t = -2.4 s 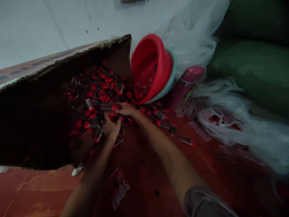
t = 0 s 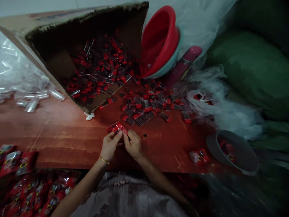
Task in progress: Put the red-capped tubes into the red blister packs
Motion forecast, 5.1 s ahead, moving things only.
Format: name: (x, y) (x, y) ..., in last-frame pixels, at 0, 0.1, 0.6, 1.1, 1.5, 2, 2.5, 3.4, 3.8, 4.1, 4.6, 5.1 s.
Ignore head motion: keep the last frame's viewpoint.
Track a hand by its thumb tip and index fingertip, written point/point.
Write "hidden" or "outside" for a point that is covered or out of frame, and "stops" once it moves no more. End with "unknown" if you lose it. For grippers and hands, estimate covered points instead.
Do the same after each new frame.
red printed pack: (118, 128) (117, 129) (117, 127) (127, 129) (132, 132) (137, 133) (141, 127) (132, 128) (111, 131) (65, 139) stops
red printed pack: hidden hidden hidden hidden hidden (120, 130) (120, 130) (120, 130) (120, 130) (120, 130) (120, 129) (130, 127)
red-capped clear tube: (129, 119) (129, 119) (134, 128) (140, 140) (144, 143) (147, 143) (147, 139) (139, 135) hidden hidden hidden hidden
red-capped clear tube: hidden hidden hidden hidden hidden hidden hidden hidden hidden (138, 124) (137, 130) (139, 131)
left hand: (122, 132)/(122, 132) (119, 130)/(118, 131) (117, 122)/(118, 125) (128, 125)/(127, 129) (132, 128)/(126, 136) (138, 133)/(136, 136) (139, 131)/(139, 136) (138, 131)/(138, 133) (116, 133)/(119, 136) (88, 127)/(97, 127) (120, 132)/(122, 127) (129, 131)/(128, 128)
right hand: (124, 133)/(124, 140) (123, 133)/(121, 136) (132, 130)/(134, 127) (138, 142)/(138, 142) (142, 144)/(142, 145) (143, 144)/(143, 145) (144, 141)/(142, 139) (138, 139)/(138, 138) (122, 134)/(128, 128) (141, 128)/(140, 122) (136, 137)/(135, 131) (131, 130)/(131, 137)

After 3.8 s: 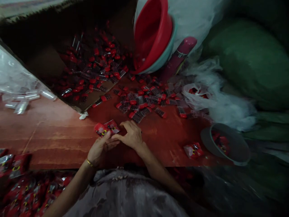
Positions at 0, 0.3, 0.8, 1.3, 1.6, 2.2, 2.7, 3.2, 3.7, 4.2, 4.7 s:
red printed pack: (102, 130) (53, 142) stops
red printed pack: (112, 127) (112, 127) (112, 128) (120, 125) (117, 130) (116, 125) (125, 131) (125, 131) (124, 130) (125, 130) (123, 127)
red-capped clear tube: hidden (133, 121) (131, 127) (133, 128) (134, 129) (131, 130) (133, 143) (134, 143) (134, 142) (133, 142) (130, 137)
left hand: (109, 131)/(113, 134) (80, 127)/(91, 126) (115, 130)/(116, 125) (122, 129)/(121, 126) (120, 132)/(119, 132) (116, 122)/(115, 125) (123, 128)/(122, 132) (124, 128)/(124, 131) (125, 128)/(125, 132) (128, 133)/(128, 133) (131, 132)/(130, 134)
right hand: (115, 132)/(122, 126) (136, 125)/(135, 119) (130, 135)/(129, 129) (125, 128)/(125, 135) (121, 133)/(122, 141) (133, 134)/(133, 126) (138, 142)/(132, 141) (139, 141)/(133, 140) (140, 140)/(134, 139) (139, 141)/(133, 140) (135, 135)/(131, 135)

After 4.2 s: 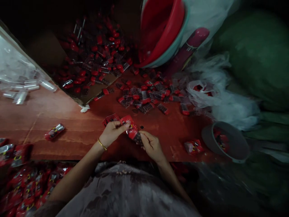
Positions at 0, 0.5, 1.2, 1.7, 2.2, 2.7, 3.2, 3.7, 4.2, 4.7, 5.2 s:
red printed pack: (128, 124) (125, 121) (122, 120) (68, 125) stops
red printed pack: (111, 120) (111, 120) (111, 120) (111, 120) (115, 120) (123, 117) (130, 114) (129, 115) (126, 118) (128, 118) (132, 120)
red-capped clear tube: (136, 136) (133, 132) (129, 125) hidden hidden hidden hidden hidden hidden hidden hidden
red-capped clear tube: hidden hidden hidden hidden (153, 115) (153, 115) (153, 115) (153, 115) (153, 115) (156, 114) (142, 134)
red-capped clear tube: hidden hidden hidden (142, 112) (141, 114) (141, 114) (141, 114) (141, 114) (143, 120) stops
left hand: (131, 127)/(131, 128) (134, 126)/(132, 128) (131, 125)/(129, 129) (77, 119)/(87, 118) (117, 123)/(119, 120) (122, 120)/(121, 115) (120, 116)/(112, 107) (129, 116)/(128, 117) (127, 116)/(123, 119) (129, 115)/(126, 118) (133, 118)/(131, 121)
right hand: (141, 135)/(135, 134) (138, 130)/(133, 129) (129, 127)/(131, 130) (143, 114)/(144, 111) (140, 126)/(137, 123) (129, 119)/(126, 124) (133, 115)/(131, 121) (134, 118)/(129, 120) (141, 123)/(144, 121) (155, 117)/(157, 117) (139, 137)/(139, 139)

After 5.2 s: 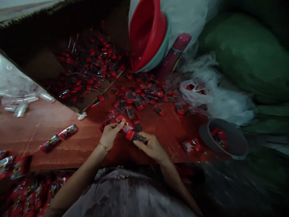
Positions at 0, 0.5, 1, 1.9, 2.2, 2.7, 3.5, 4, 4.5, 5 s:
red printed pack: (125, 124) (123, 121) (118, 120) (63, 139) (67, 143) stops
red-capped clear tube: (136, 137) (134, 129) (127, 127) hidden hidden hidden hidden hidden hidden hidden
red-capped clear tube: (138, 125) (138, 125) (138, 125) (139, 122) (142, 126) (138, 130) (134, 125) (136, 139) (143, 133) (144, 135)
left hand: (126, 122)/(125, 125) (129, 127)/(127, 125) (125, 127)/(127, 128) (87, 128)/(96, 128) (138, 139)/(136, 127) (139, 131)/(139, 129) (136, 131)/(139, 131) (132, 131)/(139, 128) (140, 141)/(142, 128) (144, 139)/(142, 135)
right hand: (134, 141)/(134, 142) (132, 133)/(133, 138) (129, 132)/(128, 133) (135, 121)/(139, 118) (141, 120)/(143, 118) (142, 123)/(136, 128) (133, 119)/(129, 122) (135, 153)/(134, 129) (138, 134)/(142, 120) (140, 126)/(136, 131)

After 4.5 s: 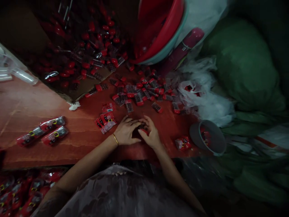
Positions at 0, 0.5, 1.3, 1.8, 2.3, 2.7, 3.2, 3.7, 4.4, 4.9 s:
red printed pack: (107, 108) (107, 108) (107, 108) (107, 108) (108, 105) (119, 110) (117, 119) (120, 124) (122, 122) (120, 121)
left hand: (139, 137)/(142, 124) (144, 136)/(141, 131) (143, 131)/(141, 128) (119, 117)/(119, 113) (105, 104)/(103, 105) (114, 111)/(112, 109) (119, 118)/(119, 118) (124, 126)/(123, 117) (125, 122)/(123, 119) (122, 122)/(118, 122)
right hand: (138, 130)/(143, 116) (142, 122)/(136, 127) (152, 113)/(139, 119) (142, 120)/(141, 117) (132, 122)/(129, 121) (123, 113)/(120, 108) (134, 119)/(131, 111) (129, 126)/(125, 127) (126, 122)/(124, 128) (127, 123)/(124, 127)

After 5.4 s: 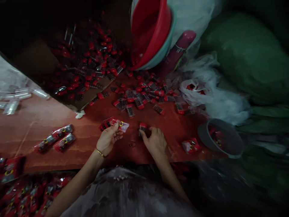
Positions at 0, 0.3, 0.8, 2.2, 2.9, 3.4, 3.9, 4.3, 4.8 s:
red printed pack: (121, 126) (123, 128) (125, 133) (122, 123) (118, 120) (120, 125) (86, 129) (39, 135) (39, 135)
red-capped clear tube: (144, 129) (141, 130) (139, 142) (131, 130) (129, 130) (130, 130) hidden hidden hidden
red-capped clear tube: hidden hidden hidden (158, 110) (158, 110) (158, 110) (158, 110) (145, 123) (144, 123)
left hand: (120, 124)/(119, 126) (120, 125)/(120, 128) (125, 131)/(125, 131) (130, 129)/(132, 134) (127, 126)/(130, 128) (128, 131)/(130, 139) (90, 128)/(98, 130) (110, 128)/(107, 121) (113, 123)/(113, 119)
right hand: (142, 130)/(149, 129) (139, 132)/(141, 131) (140, 142)/(140, 141) (132, 131)/(129, 132) (130, 135)/(128, 134) (130, 134)/(130, 135) (134, 119)/(137, 111) (153, 126)/(143, 120) (128, 128)/(126, 124)

